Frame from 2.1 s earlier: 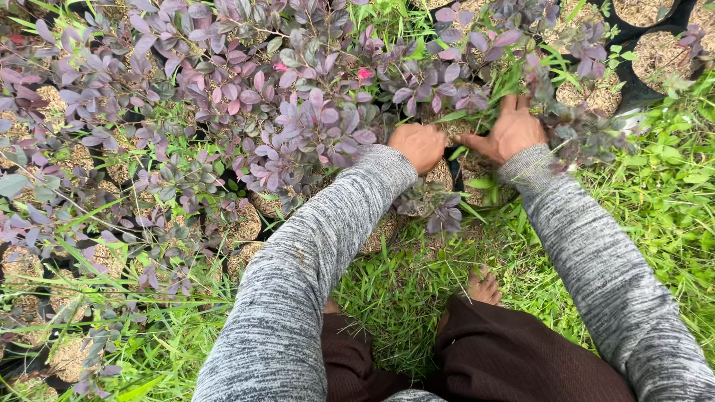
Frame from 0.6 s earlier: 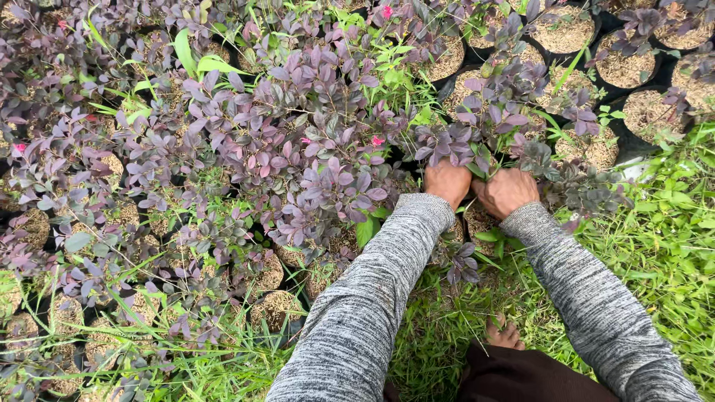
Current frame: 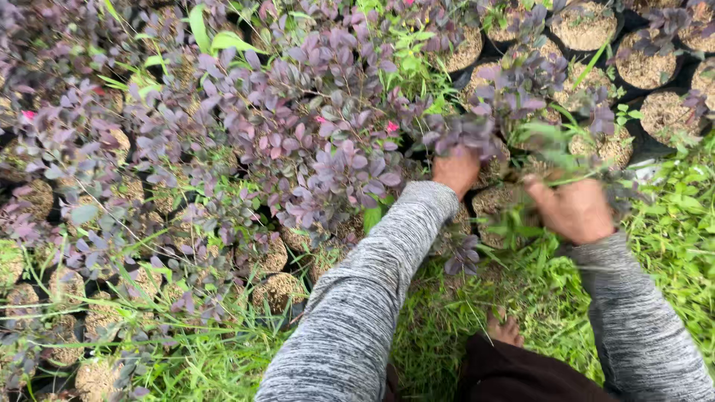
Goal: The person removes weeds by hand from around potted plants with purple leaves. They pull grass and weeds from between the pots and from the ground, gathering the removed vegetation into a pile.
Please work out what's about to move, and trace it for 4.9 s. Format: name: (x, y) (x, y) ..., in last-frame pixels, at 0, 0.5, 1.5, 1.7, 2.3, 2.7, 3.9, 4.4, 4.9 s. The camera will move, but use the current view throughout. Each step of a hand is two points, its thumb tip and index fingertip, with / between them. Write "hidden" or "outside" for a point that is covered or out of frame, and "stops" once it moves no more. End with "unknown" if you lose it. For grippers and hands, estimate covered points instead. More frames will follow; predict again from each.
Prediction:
small broad-leaved weed sprig: (508, 229) (508, 229) (549, 171) (556, 189) (679, 238) hidden hidden hidden hidden
weed clump with brown roots: hidden hidden hidden hidden hidden (507, 152) (613, 134) hidden hidden
left hand: (471, 151)/(463, 152) (471, 171)/(472, 167) (488, 182)/(481, 178) (486, 187)/(483, 185) (486, 181)/(485, 177) (488, 158)/(486, 143) (469, 158)/(470, 147) (469, 170)/(468, 161) (471, 162)/(473, 147)
right hand: (543, 179)/(553, 186) (645, 184)/(651, 182) (529, 206)/(554, 202) (543, 198)/(539, 188) (682, 227)/(672, 239) (507, 172)/(507, 165) (661, 123)/(647, 142) (665, 95)/(668, 97) (534, 108)/(546, 116)

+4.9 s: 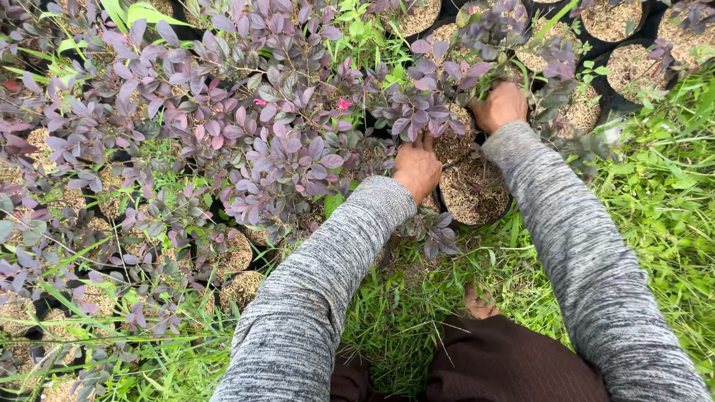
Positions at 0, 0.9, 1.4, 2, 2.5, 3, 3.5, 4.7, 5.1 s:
thin-stemmed weed tuft: (497, 78) (593, 61) hidden hidden hidden hidden hidden hidden hidden
left hand: (427, 165)/(426, 148) (430, 164)/(429, 150) (434, 178)/(423, 165) (355, 271)/(364, 250) (351, 275)/(356, 259) (442, 187)/(444, 159) (402, 168)/(384, 152) (374, 139)/(359, 117) (383, 124)/(366, 106)
right hand: (481, 101)/(494, 108) (601, 68)/(595, 71) (479, 119)/(482, 118) (489, 78)/(498, 75) (427, 83)/(434, 75) (430, 70)/(439, 64) (400, 73)/(407, 66) (394, 95)/(404, 86) (397, 111)/(412, 114)

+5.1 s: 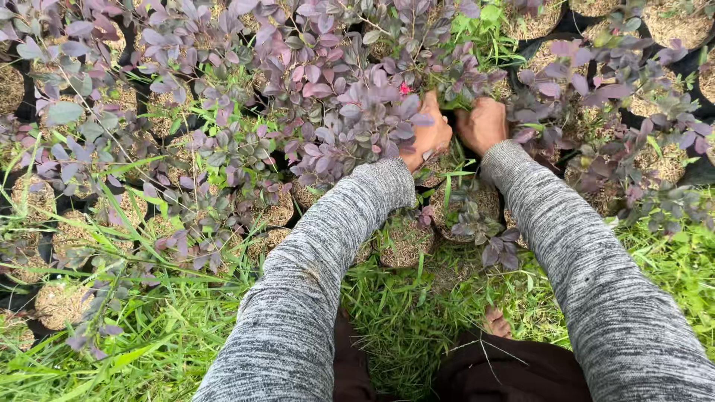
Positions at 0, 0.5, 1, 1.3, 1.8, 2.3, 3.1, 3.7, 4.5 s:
handful of green weed leaves: (460, 98) (527, 29) (475, 57) (479, 75) outside hidden hidden hidden hidden
left hand: (441, 119)/(431, 97) (444, 115)/(434, 103) (442, 122)/(432, 104) (444, 126)/(429, 103) (443, 121)/(431, 99) (444, 128)/(437, 106) (425, 119)/(414, 103) (456, 85)/(421, 62) (452, 84)/(414, 51)
right hand: (462, 111)/(473, 118) (519, 47)/(516, 54) (460, 87)/(465, 69) (473, 90)/(474, 78) (601, 13)/(603, 19) (540, 88)/(537, 84) (470, 109)/(476, 110) (455, 116)/(459, 113) (444, 136)/(440, 111)

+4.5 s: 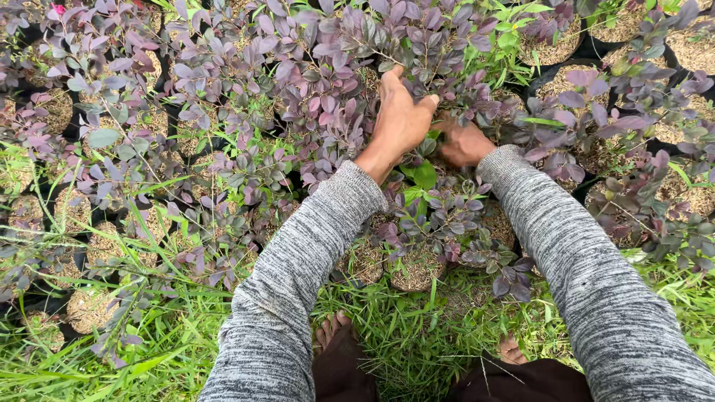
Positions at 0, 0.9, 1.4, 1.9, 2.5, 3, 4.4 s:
large leafy green weed clump: (499, 42) (499, 42) (499, 42) (495, 45) (500, 45) (512, 42) (476, 34)
left hand: (435, 99)/(397, 69) (422, 163)/(420, 138) (418, 190)/(416, 170) (414, 198)/(412, 181) (454, 207)/(458, 194) (452, 114)/(453, 89) (455, 115)/(454, 97)
right hand: (440, 148)/(435, 123) (460, 111)/(469, 94) (435, 83)/(439, 72) (488, 93)/(495, 84) (491, 80)/(497, 87) (484, 94)/(485, 97) (476, 95)/(494, 87)

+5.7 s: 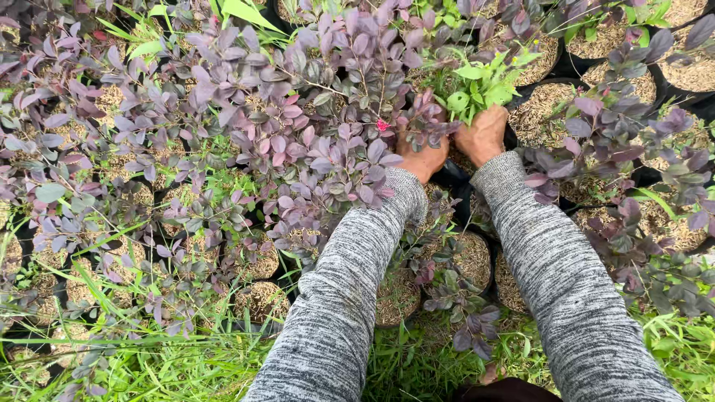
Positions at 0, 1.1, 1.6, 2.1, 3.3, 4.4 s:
large leafy green weed clump: (483, 84) (608, 70) hidden hidden hidden hidden
left hand: (441, 127)/(437, 104) (453, 115)/(443, 84) (429, 86)/(439, 73) (452, 90)/(440, 70) (419, 140)/(423, 122) (431, 148)/(431, 136)
right hand: (456, 115)/(465, 107) (554, 96)/(564, 83) unknown

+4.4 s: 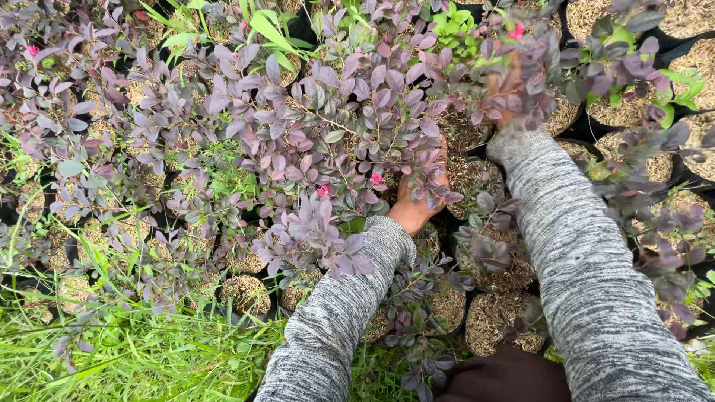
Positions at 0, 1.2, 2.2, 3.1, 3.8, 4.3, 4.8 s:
round-leaved light green weed: (455, 31) (455, 31) (463, 17) (432, 58) (411, 11) (386, 31) (320, 261)
left hand: (444, 180)/(444, 168) (440, 197)/(438, 184) (443, 204)/(452, 197) (423, 196)/(437, 190) (425, 196)/(439, 189) (443, 202)/(454, 193) (492, 242)/(503, 216)
right hand: (492, 67)/(494, 70) (496, 67)/(497, 64) (471, 42)/(473, 34) (433, 90)/(444, 78) (436, 43)/(452, 21) (430, 34)/(440, 9) (462, 69)/(473, 40)

